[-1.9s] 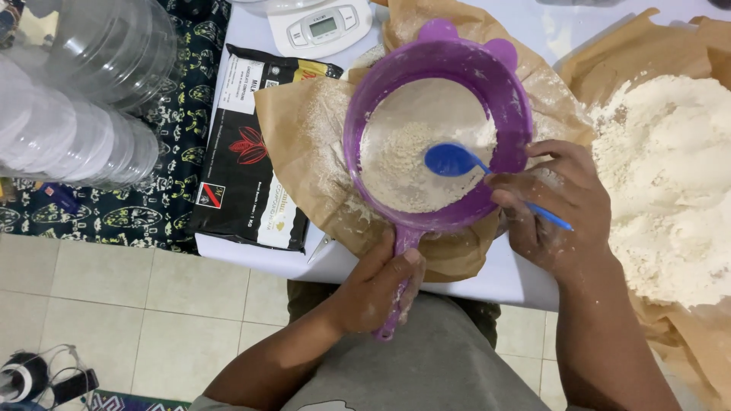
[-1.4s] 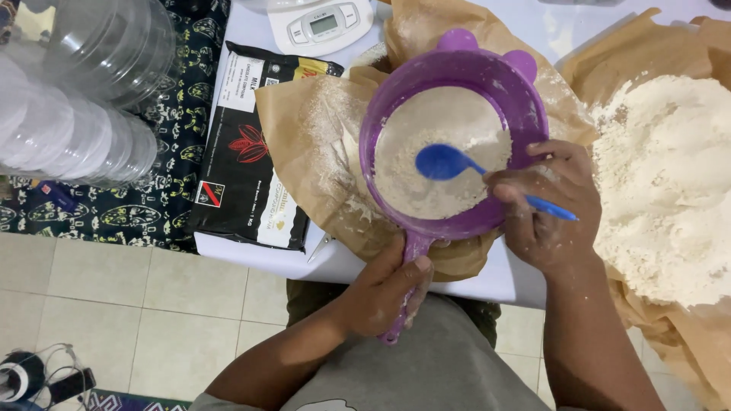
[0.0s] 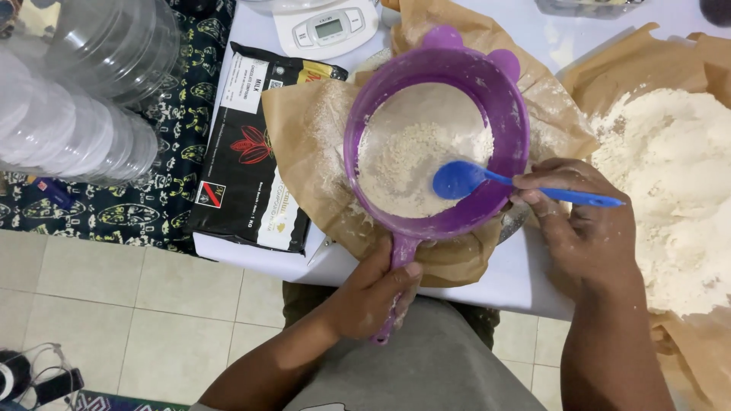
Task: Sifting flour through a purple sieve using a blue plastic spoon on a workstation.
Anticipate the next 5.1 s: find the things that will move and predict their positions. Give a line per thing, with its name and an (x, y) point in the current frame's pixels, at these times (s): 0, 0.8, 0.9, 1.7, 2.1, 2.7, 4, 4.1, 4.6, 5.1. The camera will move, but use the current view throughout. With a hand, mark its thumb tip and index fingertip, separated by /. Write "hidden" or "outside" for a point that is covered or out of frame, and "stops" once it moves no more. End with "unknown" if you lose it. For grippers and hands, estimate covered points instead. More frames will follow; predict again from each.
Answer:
purple plastic sieve: (432, 145) (437, 146) (438, 145) (442, 146) (447, 152) (447, 147) (447, 154) (452, 151) (447, 149) (441, 140)
blue plastic spoon: (508, 182) (509, 170) (515, 174) (504, 181) (474, 173) (531, 168) (522, 159) (512, 163) (521, 139) (501, 142)
left hand: (418, 264)/(412, 267) (426, 268)/(435, 256) (428, 269)/(436, 258) (428, 272)/(437, 253) (434, 273)/(440, 258) (435, 274)/(429, 272) (430, 268)/(423, 274) (433, 268)/(424, 277) (435, 266)/(430, 268) (428, 256)/(416, 272)
right hand: (530, 190)/(520, 182) (532, 196)/(516, 186) (542, 200)/(525, 185) (540, 198)/(515, 180) (493, 197)/(477, 187) (565, 183)/(544, 171) (554, 160)/(534, 159) (540, 163)/(521, 162) (553, 132)/(532, 133) (513, 171)/(503, 164)

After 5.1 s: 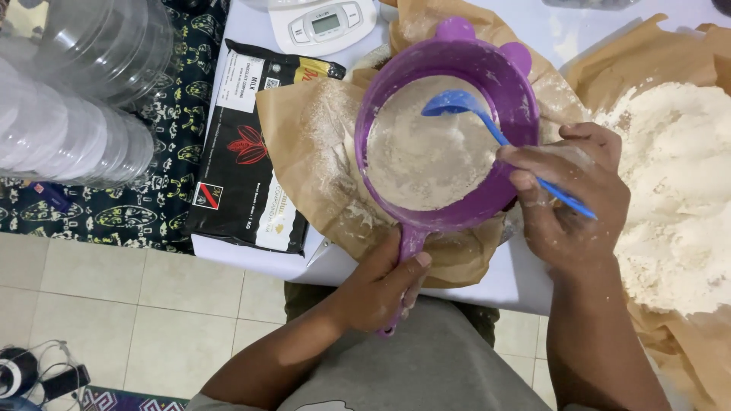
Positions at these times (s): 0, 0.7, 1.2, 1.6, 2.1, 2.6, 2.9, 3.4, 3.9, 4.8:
blue plastic spoon: (503, 140) (545, 137) (490, 145) (548, 141) (527, 150) (525, 165) (529, 172) (547, 154) (524, 171) (483, 179)
left hand: (428, 256)/(416, 272) (430, 256)/(416, 273) (436, 263)/(441, 259) (426, 254)/(424, 260) (427, 256)/(417, 268) (429, 261)/(420, 266) (428, 262)/(416, 267) (430, 262)/(420, 271) (433, 265)/(419, 272) (427, 267)/(425, 278)
right hand: (515, 171)/(504, 163) (577, 150)/(565, 144) (521, 170)/(500, 150) (572, 166)/(556, 159) (541, 175)/(530, 167) (543, 173)/(531, 171) (553, 174)/(542, 173) (564, 166)/(554, 163) (541, 175)/(536, 174) (513, 149)/(489, 172)

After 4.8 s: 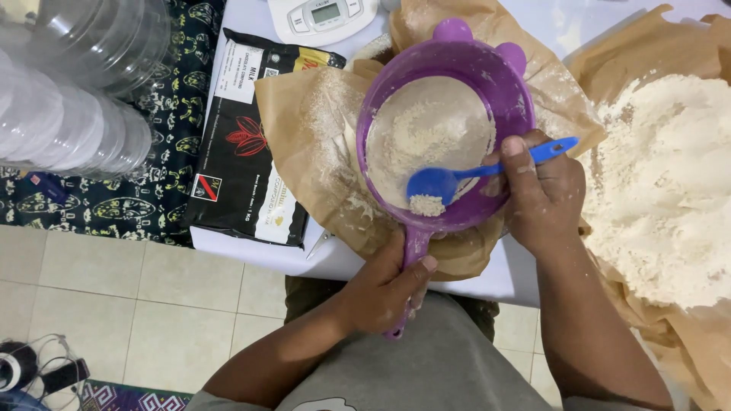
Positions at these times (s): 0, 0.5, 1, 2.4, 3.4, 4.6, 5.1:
purple plastic sieve: (441, 138) (451, 148) (456, 146) (453, 151) (434, 149) (456, 158) (432, 133)
blue plastic spoon: (485, 170) (475, 173) (507, 161) (491, 145) (510, 154) (495, 122) (499, 178)
left hand: (428, 260)/(426, 271) (437, 267)/(430, 275) (438, 267)/(426, 272) (435, 266)/(432, 269) (429, 268)/(430, 260) (440, 270)/(430, 281) (425, 251)/(413, 264)
right hand: (516, 140)/(491, 164) (505, 136)/(479, 163) (551, 127)/(519, 152) (517, 181)/(493, 169) (536, 129)/(524, 144) (518, 110)/(502, 112) (522, 160)/(507, 170)

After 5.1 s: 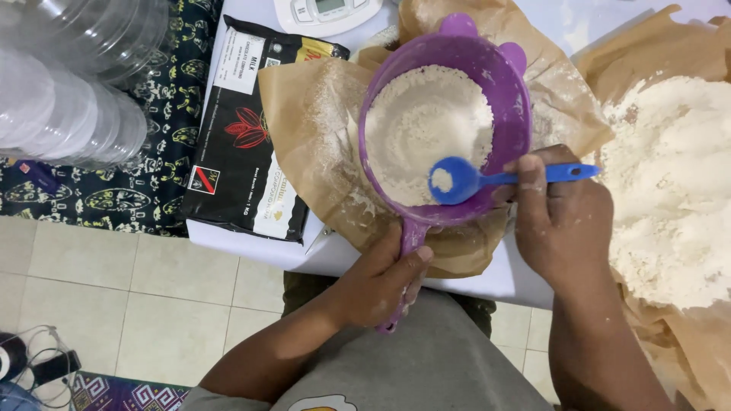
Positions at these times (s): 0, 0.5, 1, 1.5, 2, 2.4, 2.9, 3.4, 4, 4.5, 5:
purple plastic sieve: (440, 131) (466, 146) (460, 134) (465, 140) (466, 143) (463, 133) (464, 133) (473, 156) (466, 139) (461, 133) (452, 127)
blue plastic spoon: (506, 178) (522, 107) (496, 134) (522, 147) (509, 181) (564, 143) (568, 149) (534, 100) (492, 179) (501, 157) (524, 131)
left hand: (429, 251)/(416, 264) (445, 265)/(439, 268) (435, 253)/(443, 245) (436, 266)/(438, 258) (438, 264)/(428, 269) (435, 263)/(428, 267) (441, 267)/(423, 270) (457, 283)/(440, 283) (433, 261)/(441, 250) (431, 260)/(439, 245) (430, 258)/(414, 267)
right hand: (531, 161)/(514, 170) (552, 100)/(535, 100) (522, 153)/(506, 151) (557, 146)/(532, 146) (536, 172)/(516, 175) (600, 133)/(593, 139) (609, 107)/(590, 142) (549, 71)/(542, 97) (519, 204)/(499, 199) (527, 177)/(505, 169) (547, 162)/(528, 145)

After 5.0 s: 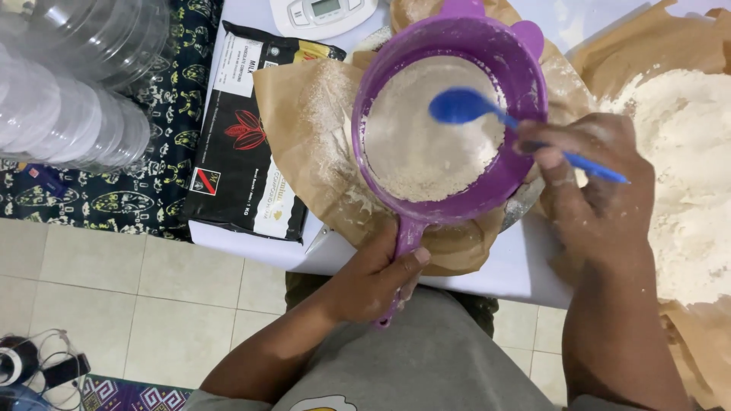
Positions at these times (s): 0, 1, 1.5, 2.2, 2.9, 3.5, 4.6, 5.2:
purple plastic sieve: (444, 123) (444, 134) (451, 127) (477, 139) (463, 124) (452, 117) (459, 135) (454, 128)
blue plastic spoon: (514, 124) (518, 128) (530, 139) (510, 114) (545, 112) (531, 125) (480, 137) (469, 173)
left hand: (425, 253)/(410, 263) (423, 257)/(433, 237) (426, 254)/(423, 258) (436, 266)/(419, 271) (431, 254)/(410, 261) (427, 249)/(410, 256) (433, 258)/(420, 268) (433, 254)/(433, 251)
right hand: (538, 155)/(520, 138) (543, 139)/(533, 141) (557, 155)/(543, 151) (527, 150)/(512, 132) (574, 158)/(547, 129) (562, 174)/(529, 145) (512, 156)/(494, 147) (501, 175)/(478, 175)

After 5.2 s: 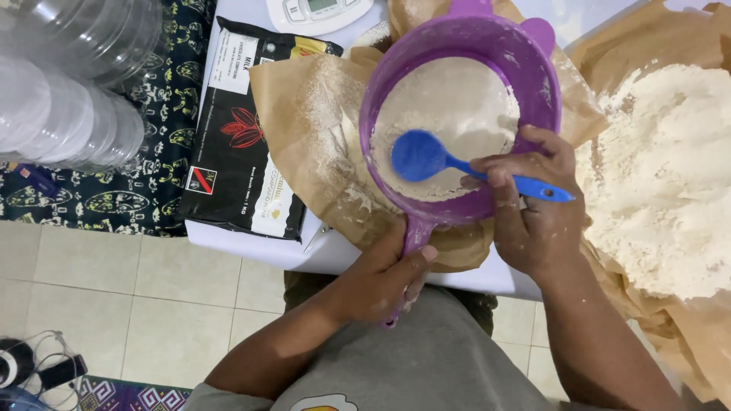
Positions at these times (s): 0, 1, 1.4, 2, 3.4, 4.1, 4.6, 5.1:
purple plastic sieve: (456, 123) (471, 142) (448, 122) (474, 137) (436, 110) (491, 126) (425, 98) (433, 104)
blue plastic spoon: (471, 169) (481, 129) (541, 114) (513, 95) (539, 108) (557, 63) (507, 137) (511, 105)
left hand: (434, 252)/(434, 248) (439, 256)/(432, 251) (425, 245)/(418, 253) (447, 254)/(458, 238) (416, 230)/(433, 220) (465, 243)/(472, 223) (417, 227)/(435, 206) (421, 233)/(439, 210)
right hand: (504, 171)/(479, 171) (510, 119)/(487, 131) (559, 110)/(550, 111) (538, 88)/(514, 95) (552, 92)/(529, 122) (588, 39)/(546, 73) (528, 124)/(501, 130) (536, 102)/(503, 99)

